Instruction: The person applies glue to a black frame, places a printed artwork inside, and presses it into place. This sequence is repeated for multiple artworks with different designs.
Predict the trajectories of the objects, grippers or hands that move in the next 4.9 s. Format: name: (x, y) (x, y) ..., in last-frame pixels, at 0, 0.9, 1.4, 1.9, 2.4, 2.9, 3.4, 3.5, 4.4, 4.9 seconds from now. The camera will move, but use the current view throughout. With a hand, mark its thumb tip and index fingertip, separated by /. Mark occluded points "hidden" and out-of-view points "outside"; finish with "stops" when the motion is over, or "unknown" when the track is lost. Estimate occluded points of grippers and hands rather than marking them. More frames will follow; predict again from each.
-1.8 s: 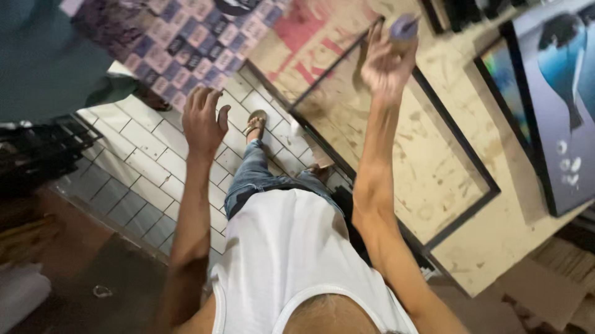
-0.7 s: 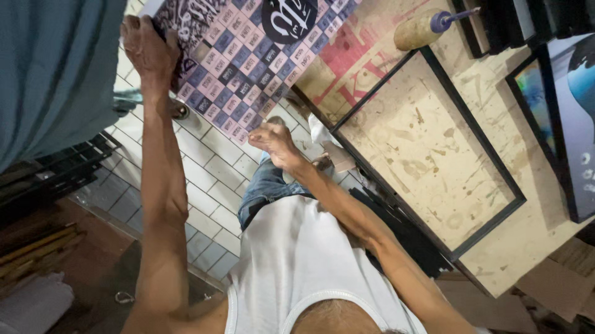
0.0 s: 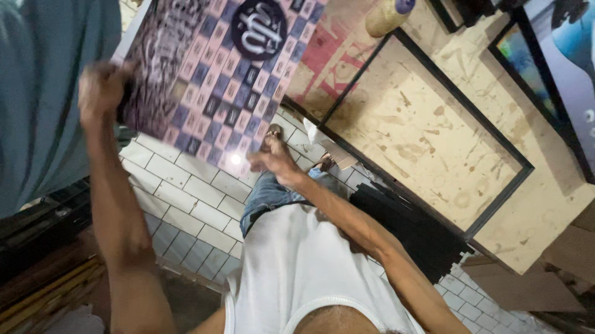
pink and blue checkered calligraphy print: (237, 60) (356, 151) (392, 154) (431, 149) (427, 145) (428, 144) (440, 145) (437, 145) (427, 153) (437, 169)
black rectangular frame: (430, 130) (430, 130) (430, 130) (430, 130) (430, 130) (420, 142) (431, 144) (429, 144) (418, 151) (433, 169)
left hand: (130, 67)/(126, 84) (252, 169)/(234, 167) (254, 147)/(246, 138) (323, 124)/(309, 104) (320, 124)/(303, 104) (290, 119)/(289, 111) (296, 122)/(299, 122) (290, 123)/(294, 122) (288, 129)/(289, 129) (303, 170)/(304, 165)
right hand: (248, 156)/(250, 149) (410, 201)/(410, 190) (449, 219)/(458, 210) (470, 221)/(476, 215) (468, 215)/(477, 210) (455, 235)/(454, 235) (460, 244)/(456, 237) (461, 244)/(458, 237) (472, 234)/(469, 231) (483, 221)/(482, 220)

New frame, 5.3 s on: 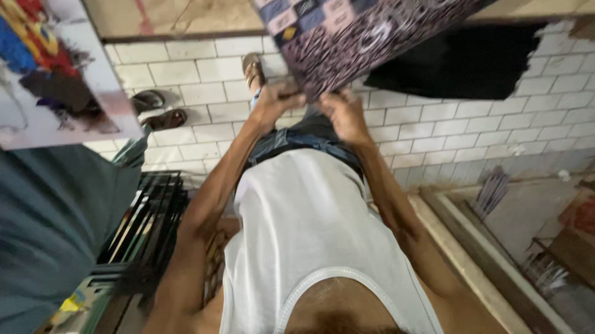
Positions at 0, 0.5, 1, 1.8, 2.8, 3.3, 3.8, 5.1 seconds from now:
pink and blue checkered calligraphy print: (358, 32) (341, 57) (338, 64) (373, 21) outside outside outside outside
black rectangular frame: (358, 34) (335, 65) (332, 72) (368, 27) outside outside outside outside
left hand: (303, 101)/(302, 90) (309, 86)/(311, 71) (313, 89)/(314, 75) (303, 88)/(273, 52) outside outside unknown
right hand: (323, 98)/(320, 90) (332, 91)/(330, 83) (331, 93)/(329, 91) (305, 87)/(308, 84) outside outside outside outside

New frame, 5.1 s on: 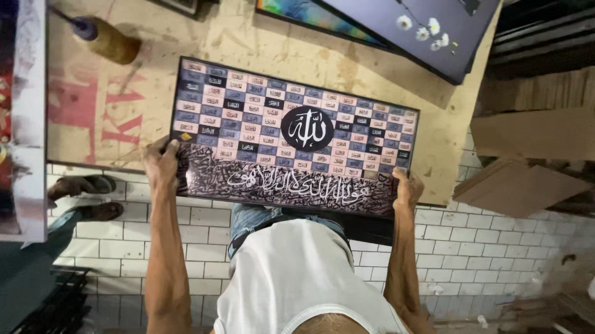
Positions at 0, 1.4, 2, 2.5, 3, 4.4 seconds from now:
pink and blue checkered calligraphy print: (294, 139) (355, 24) (379, 1) stops
black rectangular frame: (294, 139) (355, 26) (379, 2) stops
left hand: (176, 141)/(173, 133) (274, 17)/(252, 1) (258, 75)/(239, 60) (140, 192)/(133, 192) (89, 221)/(87, 218) (225, 245)/(223, 239)

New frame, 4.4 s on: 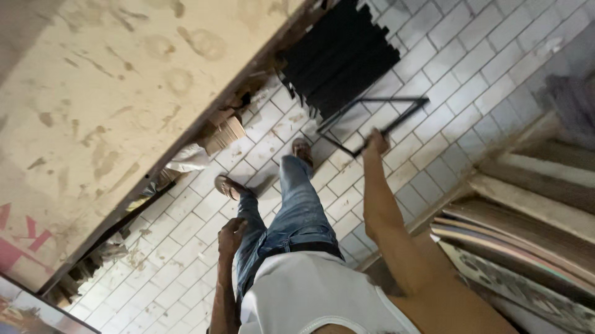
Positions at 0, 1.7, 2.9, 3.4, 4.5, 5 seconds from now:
yellow glue bottle with purple nozzle: hidden hidden outside (82, 173) (8, 115) (5, 135)
black rectangular frame: (370, 122) (125, 115) (133, 118) (120, 126) (130, 117) (138, 115)
left hand: (249, 217)/(246, 213) outside (135, 208)/(127, 219) (137, 204)/(120, 213) (146, 204)/(131, 210) (152, 203)/(137, 211)
right hand: (375, 118)/(380, 122) (164, 144)/(166, 145) outside (93, 184)/(78, 166) (3, 140)/outside outside

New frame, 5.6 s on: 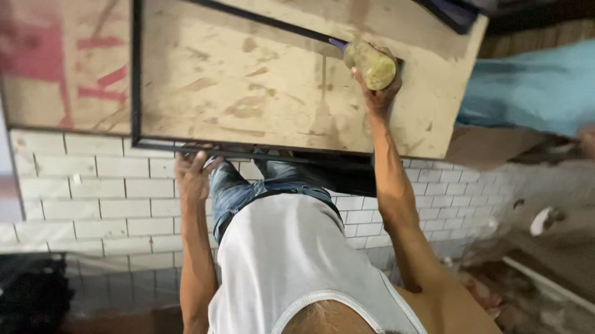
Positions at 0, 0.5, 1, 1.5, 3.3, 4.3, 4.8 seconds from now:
yellow glue bottle with purple nozzle: (370, 64) (431, 75) (390, 142) (379, 193) hidden (244, 49) outside
black rectangular frame: (265, 88) (262, 87) (261, 88) (267, 106) (290, 104) (251, 74) (251, 74)
left hand: (203, 153)/(195, 143) (195, 151)/(186, 144) (194, 153)/(187, 148) (194, 158)/(186, 152) (201, 143)/(210, 135) (175, 142)/(179, 136) (4, 211)/outside
right hand: (355, 68)/(380, 48) (408, 74)/(432, 59) (375, 141)/(387, 126) (369, 193)/(372, 185) unknown

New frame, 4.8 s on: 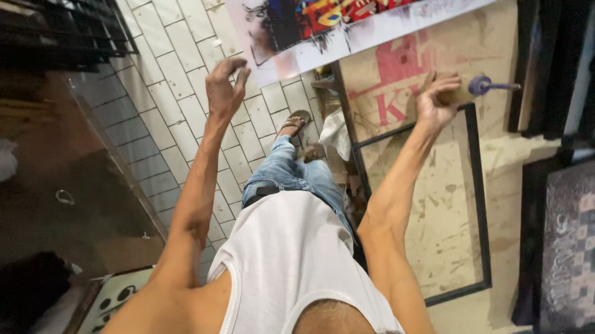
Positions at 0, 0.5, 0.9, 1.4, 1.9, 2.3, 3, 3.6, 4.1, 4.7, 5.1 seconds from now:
colorful graffiti art print: (335, 20) (352, 1) (339, 19) (321, 26) (315, 24) (315, 18) (328, 25) (337, 16) outside outside outside
left hand: (249, 68)/(244, 60) outside outside outside outside outside outside (232, 82)/(282, 43) (179, 8)/outside outside outside
right hand: (468, 87)/(436, 59) (306, 112)/(296, 106) (276, 115)/(278, 112) (272, 111)/(269, 116) (275, 118)/(279, 116) (283, 115)/(284, 111) (277, 122)/(294, 125) (272, 126)/(279, 123) outside outside outside

